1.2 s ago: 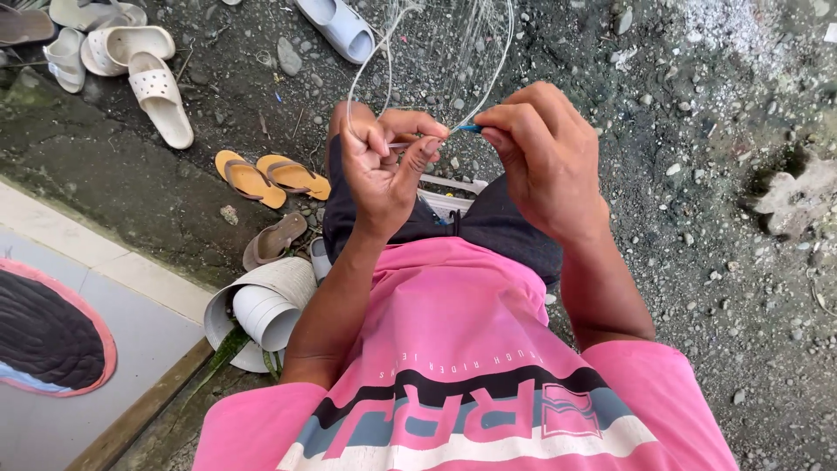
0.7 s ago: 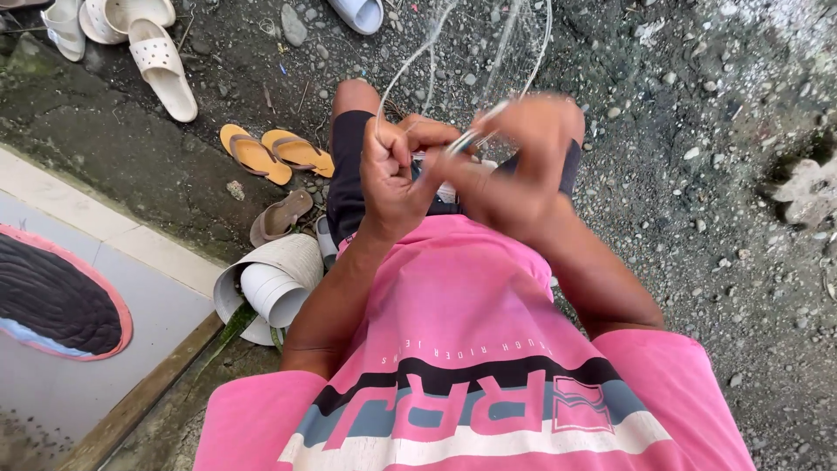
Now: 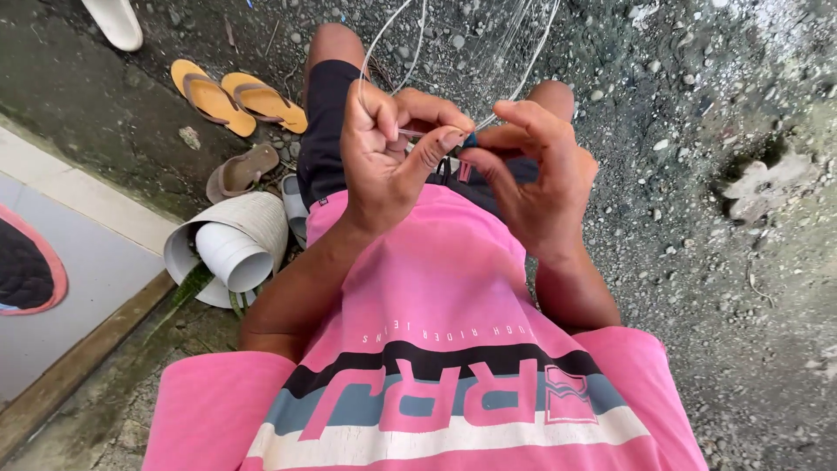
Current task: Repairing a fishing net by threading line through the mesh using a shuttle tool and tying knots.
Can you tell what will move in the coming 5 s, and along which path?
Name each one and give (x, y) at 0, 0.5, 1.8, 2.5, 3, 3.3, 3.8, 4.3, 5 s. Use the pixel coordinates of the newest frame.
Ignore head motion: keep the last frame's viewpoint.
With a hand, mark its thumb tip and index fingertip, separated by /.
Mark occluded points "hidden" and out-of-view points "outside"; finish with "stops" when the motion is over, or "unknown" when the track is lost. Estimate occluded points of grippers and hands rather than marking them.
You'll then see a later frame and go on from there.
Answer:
blue netting shuttle: (473, 136) (622, 299) (520, 139) (479, 127) (417, 384) (478, 203) (444, 245) (555, 148) (474, 125)
clear fishing net with white cord: (481, 76) (470, 88) (465, 91) (472, 80) (491, 83) (467, 83) (446, 89) (458, 64) (487, 69)
left hand: (454, 131)/(394, 127) (459, 135)/(404, 143) (424, 110)/(379, 118) (445, 111)/(406, 114) (451, 112)/(414, 128) (426, 105)/(392, 117) (418, 113)/(371, 108) (427, 115)/(383, 115) (446, 138)/(390, 134)
right hand: (466, 150)/(506, 110) (601, 276)/(627, 293) (515, 143)/(504, 112) (485, 129)/(480, 115) (408, 358)/(394, 354) (462, 191)/(464, 170) (429, 210)/(398, 203) (565, 187)/(556, 89) (412, 198)/(427, 181)

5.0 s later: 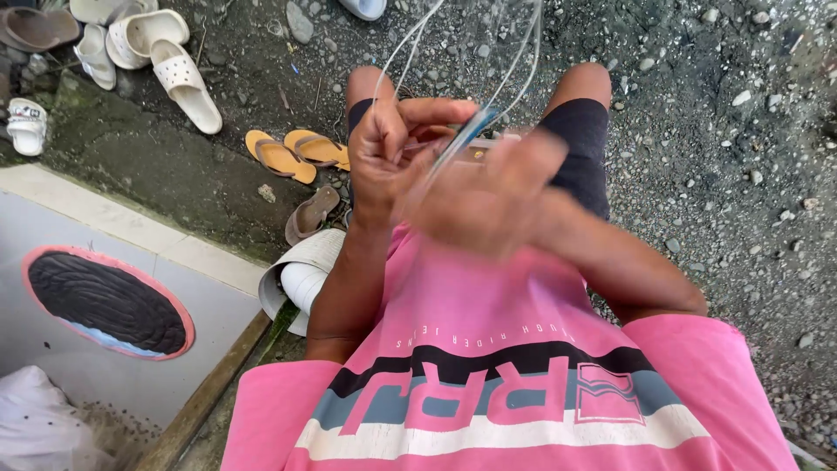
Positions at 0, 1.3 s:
blue netting shuttle: (473, 128) (552, 156)
left hand: (449, 145)/(399, 153) (413, 81)/(423, 102)
right hand: (429, 205)/(440, 187) (538, 176)/(552, 145)

